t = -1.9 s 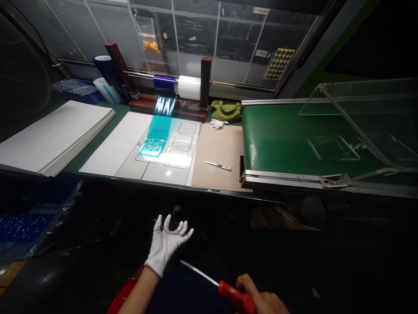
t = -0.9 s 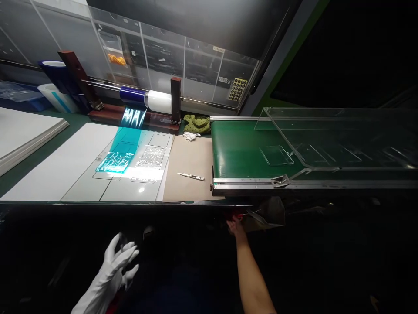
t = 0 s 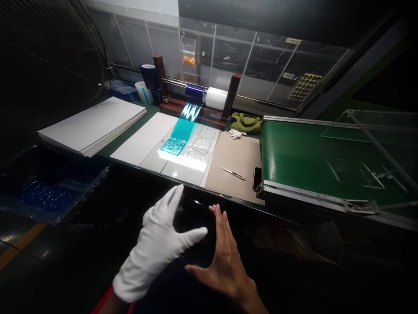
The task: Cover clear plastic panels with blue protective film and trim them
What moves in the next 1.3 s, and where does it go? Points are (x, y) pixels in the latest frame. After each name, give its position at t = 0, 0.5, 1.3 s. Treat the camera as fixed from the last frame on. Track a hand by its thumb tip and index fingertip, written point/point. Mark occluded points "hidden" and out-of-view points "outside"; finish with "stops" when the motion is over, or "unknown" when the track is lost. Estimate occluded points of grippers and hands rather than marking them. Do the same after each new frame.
clear plastic panel: (195, 231) (165, 283) (165, 306)
left hand: (200, 227)/(180, 187) (109, 245)/(151, 225) (113, 254)/(158, 236)
right hand: (186, 266)/(219, 210) outside/(212, 234) outside/(210, 245)

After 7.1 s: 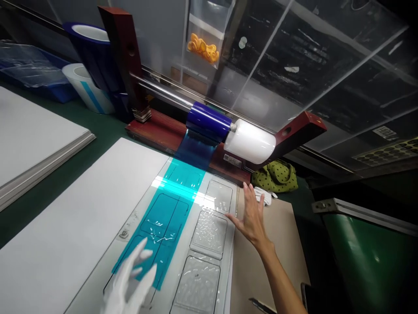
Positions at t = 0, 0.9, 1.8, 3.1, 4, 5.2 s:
slim metal knife: (263, 307) (263, 307) (263, 307) (220, 257) (264, 279) outside
clear plastic panel: (197, 283) (197, 283) (197, 283) (197, 283) (197, 283) (202, 306)
blue film-covered panel: (149, 249) (135, 285) outside outside stops
blue protective film strip: (168, 209) (166, 226) (141, 264) (154, 232) stops
right hand: (230, 210)/(244, 187) outside/(167, 293) outside (214, 258)/(198, 248) (255, 278)/(241, 270) outside

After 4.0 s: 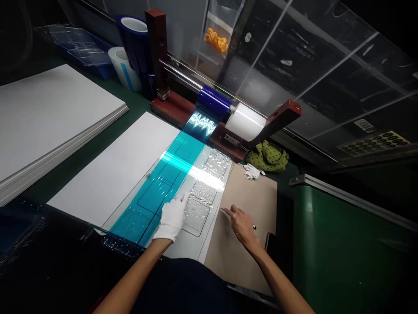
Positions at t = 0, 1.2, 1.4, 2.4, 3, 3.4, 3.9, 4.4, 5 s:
slim metal knife: (238, 218) (217, 239) (215, 241) (208, 241) (216, 224) (226, 183) (220, 172) (242, 187) (221, 210)
clear plastic panel: (194, 215) (194, 218) (161, 209) hidden (156, 195) stops
left hand: (179, 208)/(188, 194) (180, 211)/(182, 214) (161, 198)/(152, 195) unknown
right hand: (231, 214)/(223, 211) (218, 240)/(216, 240) (215, 242)/(214, 241) (208, 243)/(207, 242) (216, 226)/(214, 223) (222, 179)/(216, 176) (216, 169)/(211, 172) (239, 184)/(234, 187) (222, 211)/(221, 211)

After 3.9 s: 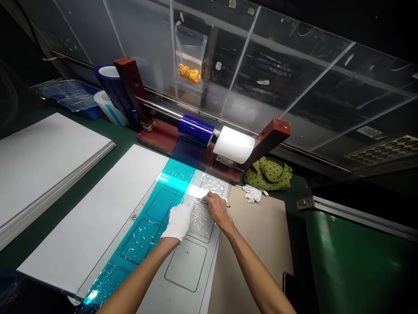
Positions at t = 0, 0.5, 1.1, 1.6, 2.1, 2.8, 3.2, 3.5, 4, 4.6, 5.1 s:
slim metal knife: (216, 201) (242, 217) (222, 249) (223, 258) (228, 277) (211, 285) (209, 280) (210, 275) (199, 269) (135, 275) (144, 276)
clear plastic panel: (201, 220) (201, 220) (201, 220) (198, 228) hidden hidden hidden hidden (169, 198) stops
left hand: (192, 215)/(190, 208) (193, 213)/(188, 210) (186, 239)/(187, 232) (192, 223)/(190, 227) unknown
right hand: (209, 199)/(204, 202) (237, 214)/(233, 218) (221, 252)/(220, 252) (219, 253)/(220, 252) (225, 271)/(225, 268) (209, 283)/(209, 280) (207, 280)/(208, 276) (207, 277)/(209, 275) (194, 278)/(196, 259) (127, 273)/(116, 262) (137, 275)/(127, 264)

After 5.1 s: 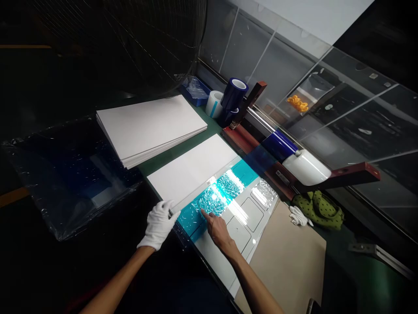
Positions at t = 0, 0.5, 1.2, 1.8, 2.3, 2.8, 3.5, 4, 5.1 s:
slim metal knife: (213, 222) (229, 248) (236, 230) (223, 194) (231, 204) (232, 229) (221, 230) (227, 234) (250, 235)
clear plastic panel: (210, 201) (210, 201) (210, 201) (210, 201) (210, 201) (210, 201) (210, 201) (175, 180) (171, 177)
blue film-covered panel: (191, 222) (190, 222) (178, 182) (177, 181) (177, 181) (177, 181) (177, 181) hidden hidden
left hand: (179, 211)/(174, 203) (180, 222)/(178, 224) (169, 175)/(160, 171) (212, 193)/(212, 184) (213, 192)/(211, 184) (200, 197)/(198, 195) (205, 204)/(206, 208) (168, 185)/(167, 187) (197, 195)/(194, 192)
right hand: (210, 219)/(201, 209) (232, 252)/(219, 236) (239, 236)/(230, 218) (226, 192)/(217, 183) (234, 202)/(224, 194) (237, 231)/(232, 221) (224, 233)/(226, 229) (229, 239)/(231, 236) (254, 236)/(251, 237)

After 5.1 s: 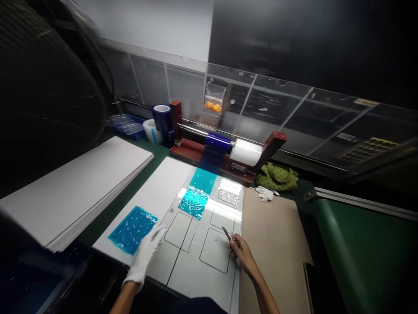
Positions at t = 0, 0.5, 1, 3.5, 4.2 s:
slim metal knife: (231, 240) (238, 240) (252, 240) hidden hidden
right hand: (230, 240)/(231, 242) (242, 230)/(241, 236) (257, 226)/(255, 230) unknown

